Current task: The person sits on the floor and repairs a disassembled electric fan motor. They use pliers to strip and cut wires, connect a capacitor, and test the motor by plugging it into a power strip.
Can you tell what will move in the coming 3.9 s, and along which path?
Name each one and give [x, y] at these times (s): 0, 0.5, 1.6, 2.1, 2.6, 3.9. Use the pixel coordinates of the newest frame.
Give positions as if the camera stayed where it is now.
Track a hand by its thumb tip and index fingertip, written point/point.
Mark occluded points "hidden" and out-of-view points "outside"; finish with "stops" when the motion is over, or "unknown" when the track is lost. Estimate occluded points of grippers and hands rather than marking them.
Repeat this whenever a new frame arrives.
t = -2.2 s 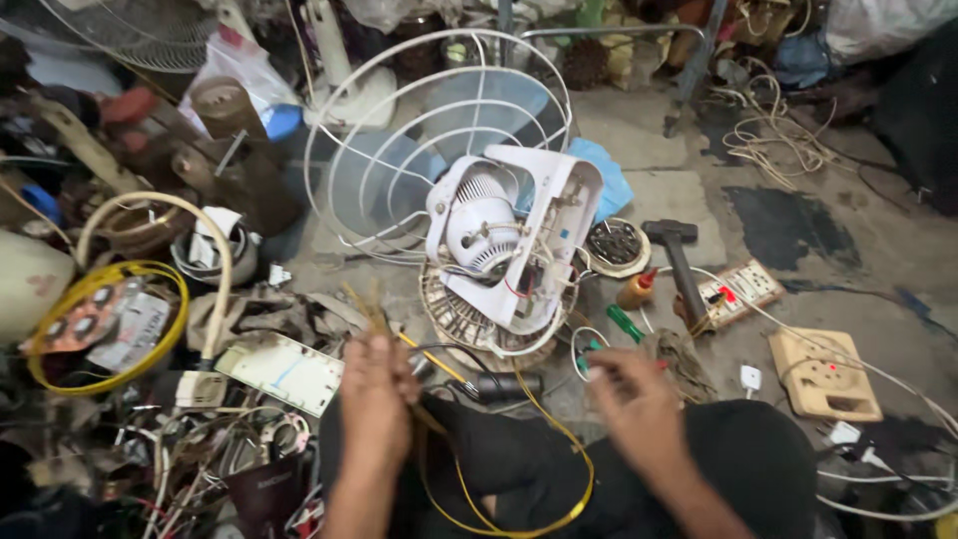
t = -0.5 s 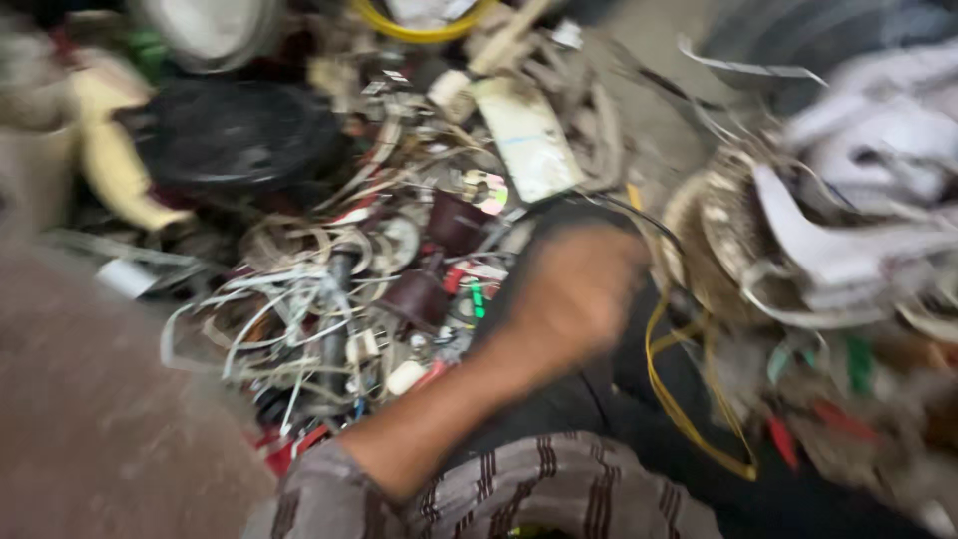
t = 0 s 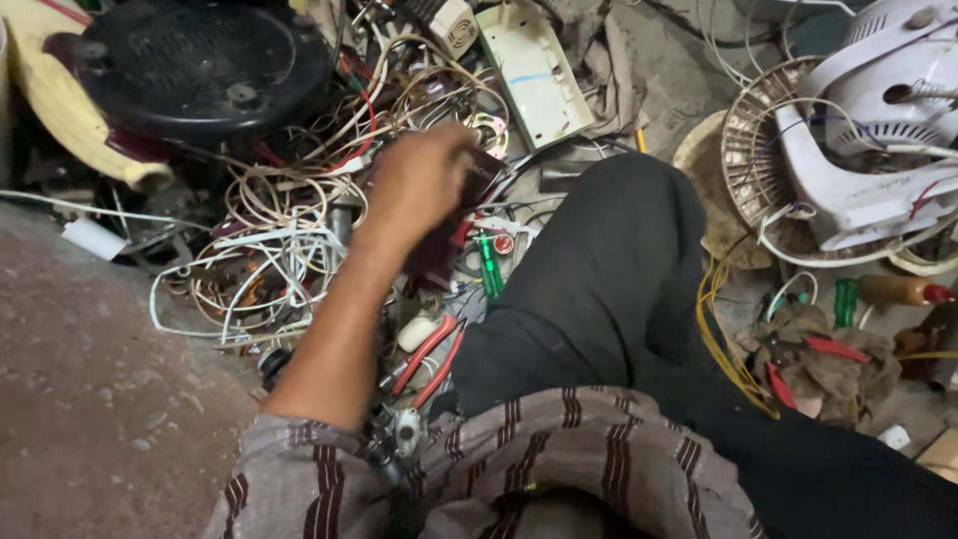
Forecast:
silver capacitor with red end: hidden [550, 167] [854, 349] [880, 384] [836, 389] [685, 407]
left hand: [466, 164]/[469, 146] [515, 169]/[527, 169] [840, 303]/[848, 302] [891, 344]/[902, 336] [879, 384]/[878, 373] [632, 196]/[633, 195]

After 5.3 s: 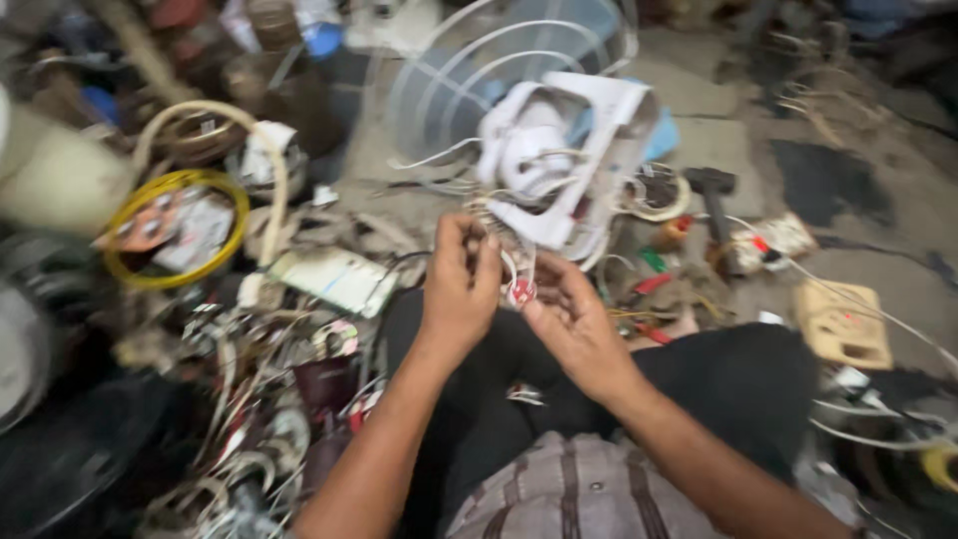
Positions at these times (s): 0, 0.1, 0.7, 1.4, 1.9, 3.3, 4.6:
silver capacitor with red end: [521, 290] [545, 308] [598, 269] [565, 269] [563, 255] [562, 256] [582, 281]
left hand: [491, 242]/[483, 234] [516, 269]/[513, 255] [597, 263]/[594, 257] [590, 262]/[590, 255] [589, 250]/[588, 240] [582, 243]/[574, 243] [592, 273]/[597, 257]
right hand: [531, 308]/[532, 261] [554, 301]/[549, 286] [608, 277]/[615, 255] [647, 235]/[648, 228] [625, 232]/[628, 224] [590, 269]/[590, 268] [615, 280]/[619, 267]

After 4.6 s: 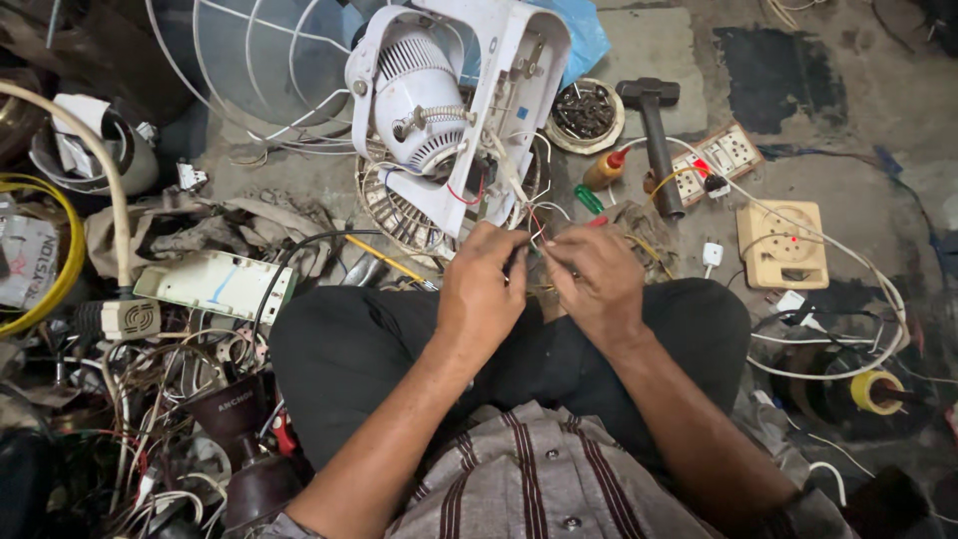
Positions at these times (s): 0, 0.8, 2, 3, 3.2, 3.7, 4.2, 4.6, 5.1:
silver capacitor with red end: [509, 266] hidden hidden [496, 252] [496, 251] [499, 253] [502, 255] stops
left hand: [521, 255]/[525, 235] [513, 264]/[527, 246] [513, 271]/[531, 238] [511, 253]/[517, 229] [513, 250]/[520, 225] [523, 258]/[526, 204] [525, 258]/[522, 203] [536, 256]/[526, 212] [532, 246]/[532, 244]
right hand: [549, 258]/[552, 245] [545, 256]/[549, 245] [555, 216]/[552, 200] [564, 244]/[563, 243] [570, 247]/[568, 252] [542, 251]/[544, 244] [536, 250]/[542, 246] [547, 238]/[545, 241] [552, 231]/[544, 236]

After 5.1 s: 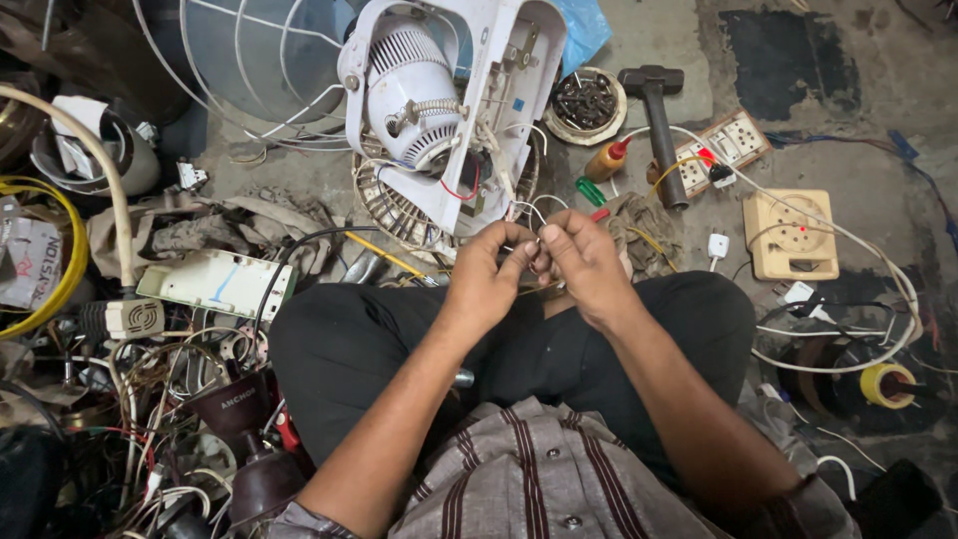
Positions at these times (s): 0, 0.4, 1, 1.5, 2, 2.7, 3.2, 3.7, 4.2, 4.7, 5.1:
silver capacitor with red end: [506, 256] [503, 256] [511, 285] [509, 283] [511, 277] [518, 260] [528, 226] [508, 224] [510, 206] [506, 209] [494, 204]
white fan lead wires: [525, 210] [525, 213] [527, 217] [525, 218] [528, 213] [514, 209] [525, 188] [509, 206] [514, 194] [514, 193] [513, 208]
left hand: [530, 244]/[530, 242] [529, 244]/[523, 236] [532, 251]/[536, 242] [530, 248]/[534, 243] [530, 245]/[535, 238] [507, 264]/[521, 234] [513, 226]/[529, 191] [470, 253]/[491, 216] [486, 246]/[512, 211] [496, 245]/[519, 215] [500, 242]/[514, 224]
right hand: [551, 228]/[543, 234] [542, 246]/[539, 239] [549, 244]/[548, 251] [546, 254]/[552, 240] [551, 250]/[560, 240] [540, 239]/[538, 239] [565, 198]/[567, 200] [538, 213]/[532, 214] [547, 203]/[541, 205] [546, 203]/[537, 204] [536, 207]/[532, 209]

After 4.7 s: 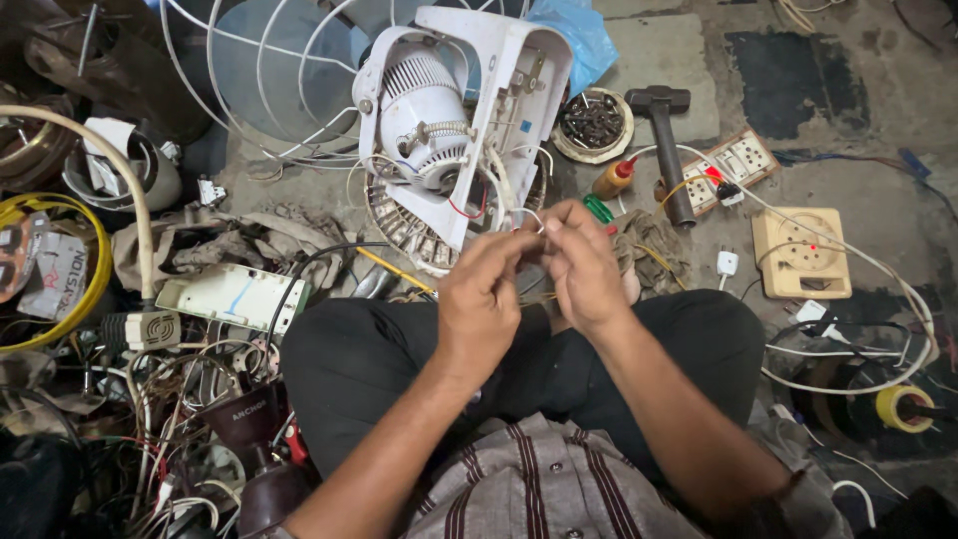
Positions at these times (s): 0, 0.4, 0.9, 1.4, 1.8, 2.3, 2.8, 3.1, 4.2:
yellow twin test wire: [536, 299] [536, 299] [536, 299] [536, 299] [536, 299] [536, 299] [536, 299] [536, 299] [518, 409]
silver capacitor with red end: [516, 229] [506, 224] [492, 238] [486, 242] stops
white fan lead wires: [524, 213] [524, 227] [518, 237] [507, 226] [510, 241] [508, 257] stops
left hand: [507, 262]/[529, 234] [511, 260]/[524, 243] [503, 277]/[515, 262] [480, 278]/[494, 260] [475, 284]/[488, 254] [354, 366]/[358, 344] [372, 382]/[375, 361] [371, 379]/[375, 357] [304, 350]/[305, 326]
right hand: [555, 223]/[547, 224] [546, 227]/[542, 230] [539, 243]/[536, 247] [515, 238]/[513, 243] [544, 247]/[531, 248] [499, 391]/[495, 363] [485, 395]/[468, 380] [501, 318]/[497, 298] [634, 293]/[622, 275]

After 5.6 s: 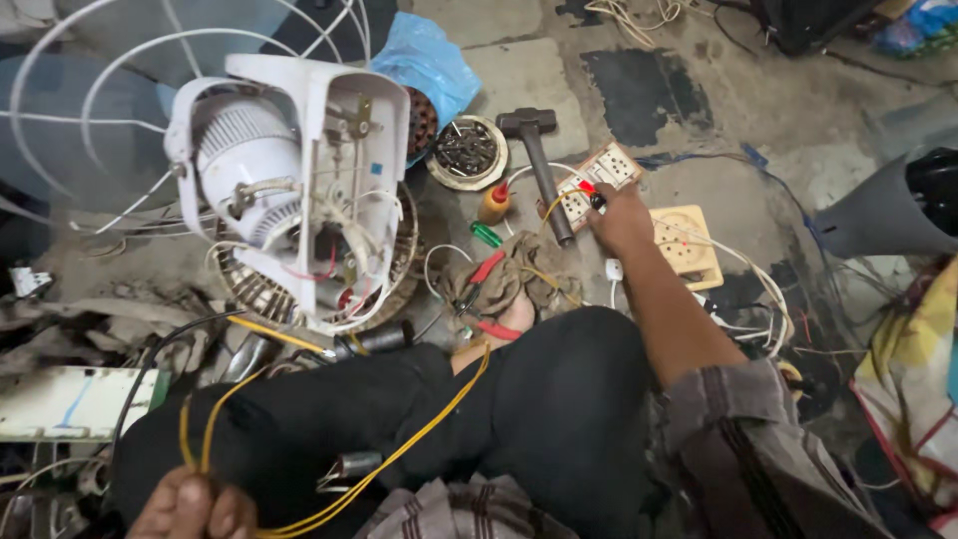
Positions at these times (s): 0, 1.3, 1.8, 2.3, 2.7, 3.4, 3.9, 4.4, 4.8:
yellow twin test wire: [427, 430] [423, 441] [432, 408] [417, 362] [411, 358] [402, 315] [399, 315] [390, 321] [392, 322]
left hand: [174, 509]/[202, 488] [364, 413]/[366, 407] [334, 398]/[340, 397] [346, 367]/[346, 372] [337, 370]/[337, 374] [331, 322]/[327, 317] [333, 321]/[328, 312] [332, 326]/[327, 317] [330, 330]/[324, 319]
right hand: [590, 209]/[599, 187] [437, 429]/[421, 414] [505, 337]/[491, 331] [459, 356]/[454, 335] [459, 354]/[452, 334] [471, 353]/[467, 337] [463, 356]/[459, 337] [437, 369]/[427, 351] [438, 364]/[429, 346]

